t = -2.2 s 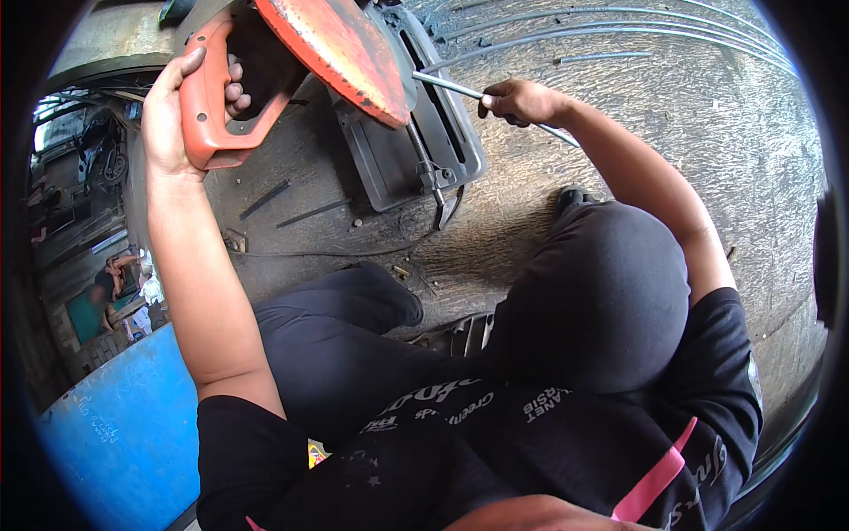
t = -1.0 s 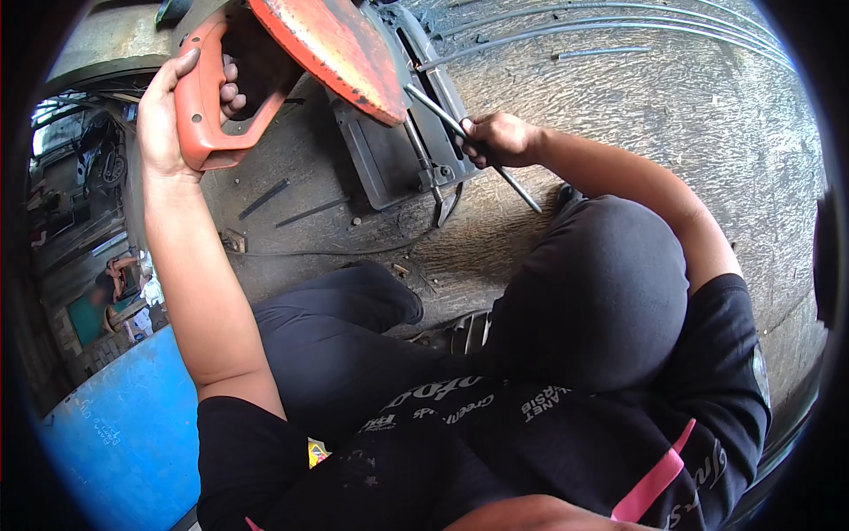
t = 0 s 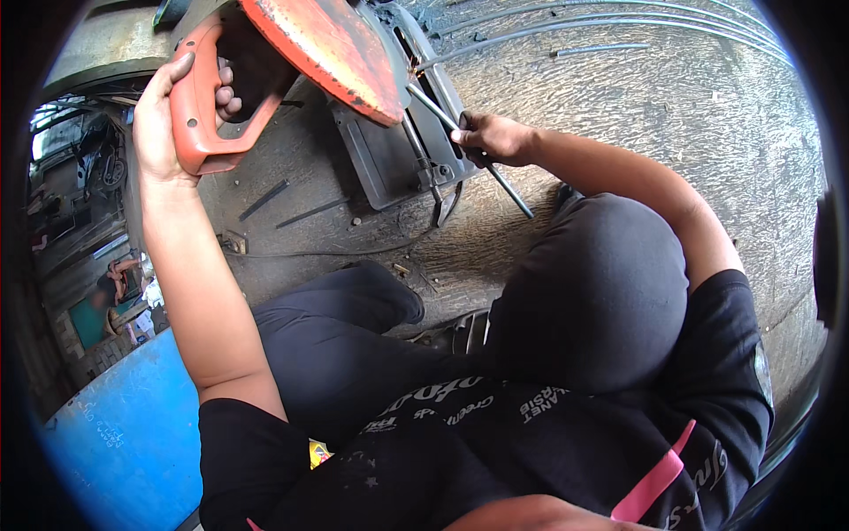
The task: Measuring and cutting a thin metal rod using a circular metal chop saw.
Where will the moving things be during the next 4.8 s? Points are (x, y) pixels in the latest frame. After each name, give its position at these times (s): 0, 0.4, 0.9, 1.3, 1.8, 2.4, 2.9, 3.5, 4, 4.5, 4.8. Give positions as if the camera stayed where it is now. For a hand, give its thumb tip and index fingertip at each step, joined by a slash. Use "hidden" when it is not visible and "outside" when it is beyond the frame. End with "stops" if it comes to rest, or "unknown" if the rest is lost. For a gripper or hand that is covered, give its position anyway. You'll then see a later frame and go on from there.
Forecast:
short thin metal rod: (476, 149) (495, 95) (493, 66) (487, 64) (492, 61) (497, 56) (495, 53) (492, 54) (494, 54) (514, 77) (511, 81)
right hand: (451, 134)/(460, 143) (477, 93)/(481, 96) (480, 64)/(487, 63) (472, 66)/(478, 65) unknown

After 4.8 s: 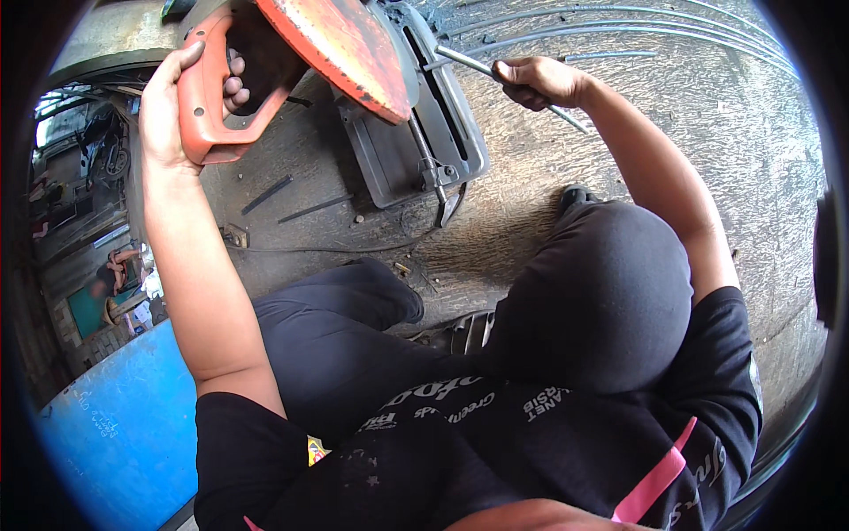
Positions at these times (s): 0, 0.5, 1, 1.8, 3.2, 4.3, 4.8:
short thin metal rod: (519, 84) (511, 102) (482, 147) (478, 151) (486, 134) (473, 151) (471, 153)
right hand: (496, 63)/(510, 87) (486, 89)/(496, 102) (462, 126)/(466, 147) (459, 130)/(460, 151) (454, 138)/(469, 124) (454, 128)/(452, 149) (451, 124)/(447, 143)

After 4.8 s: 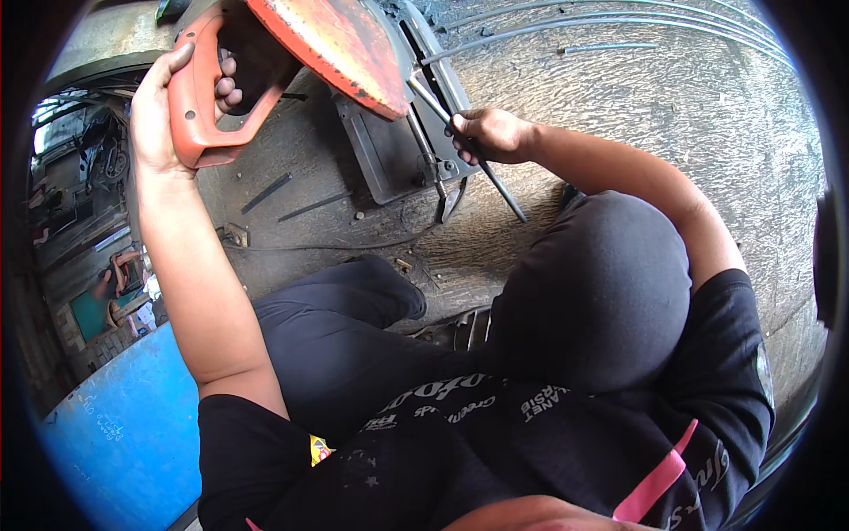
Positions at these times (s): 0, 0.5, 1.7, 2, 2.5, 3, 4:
short thin metal rod: (472, 147) (474, 156) (474, 142) (471, 144) (474, 149) (477, 147) (483, 127)
right hand: (451, 118)/(447, 137) (456, 126)/(452, 146) (445, 127)/(459, 134) (452, 117)/(451, 142) (453, 117)/(451, 149) (454, 115)/(456, 142) (457, 114)/(469, 125)

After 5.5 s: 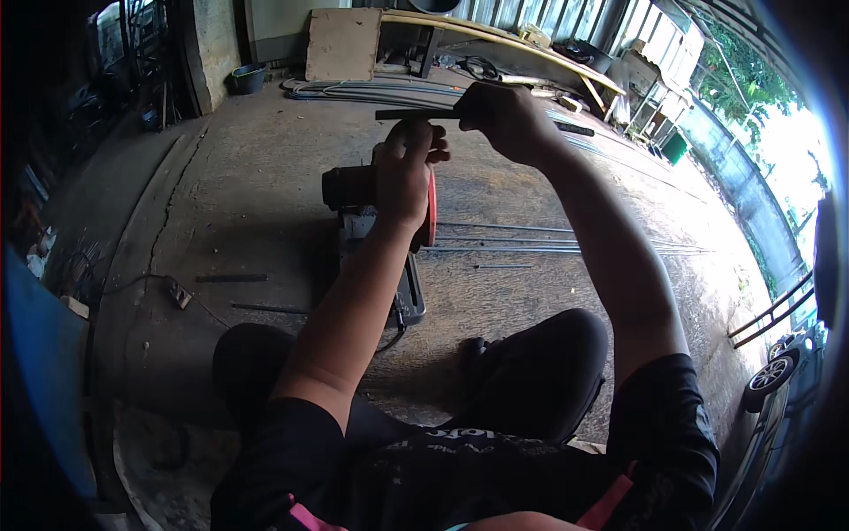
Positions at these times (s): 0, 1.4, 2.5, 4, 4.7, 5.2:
short thin metal rod: (488, 117) (425, 127) (405, 138) (395, 139) (380, 143) (457, 125)
left hand: (424, 126)/(434, 120) (369, 128)/(375, 119) (231, 150)/(301, 82) (355, 139)/(364, 131) (375, 143)/(379, 136) (309, 164)/(334, 151)
right hand: (461, 119)/(460, 111) (475, 126)/(465, 117) (454, 136)/(454, 123) (440, 127)/(429, 136) (416, 157)/(411, 146) (449, 125)/(460, 121)

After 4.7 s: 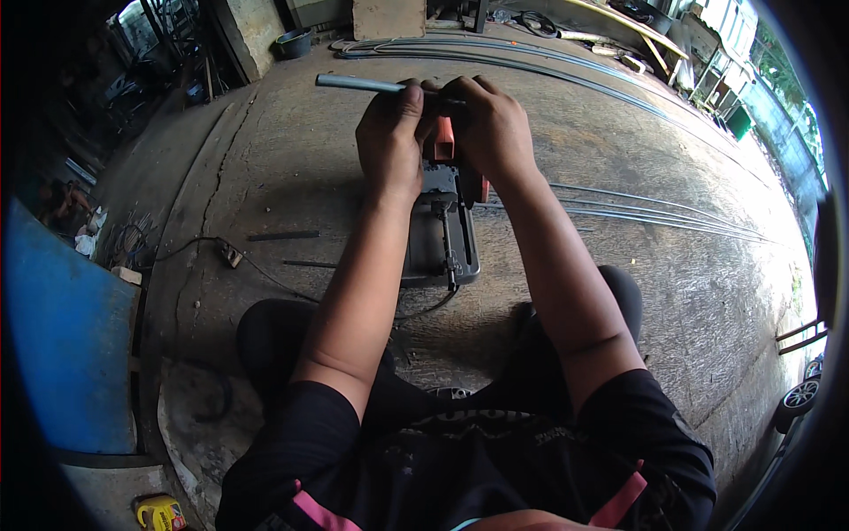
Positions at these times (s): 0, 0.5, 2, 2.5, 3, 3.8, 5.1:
short thin metal rod: (414, 92) (501, 71) (431, 92) (436, 93) (379, 99) (277, 203) (295, 237)
left hand: (406, 92)/(412, 84) (343, 119)/(371, 105) (258, 126)/(321, 51) unknown
right hand: (456, 106)/(450, 94) (491, 70)/(505, 66) (467, 89)/(461, 89) (465, 88)/(461, 92) (398, 95)/(388, 97) (305, 209)/(303, 219) (326, 232)/(330, 238)

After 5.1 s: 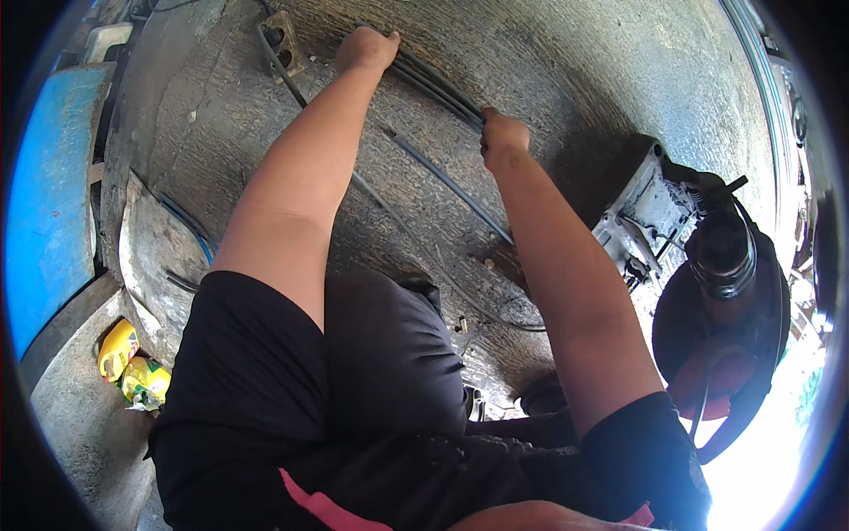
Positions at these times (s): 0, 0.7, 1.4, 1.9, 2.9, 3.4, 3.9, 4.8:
left hand: (396, 35)/(372, 46) (360, 25)/(346, 31) (358, 22)/(343, 22) (363, 23)/(343, 13) (362, 21)/(339, 19) (364, 23)/(342, 17) (357, 21)/(337, 20) (359, 24)/(334, 16)
right hand: (488, 110)/(487, 123) (498, 122)/(501, 128) (476, 137)/(488, 117) (477, 137)/(488, 118) (495, 137)/(500, 125) (494, 136)/(497, 125) (496, 135)/(503, 122) (498, 130)/(504, 126)

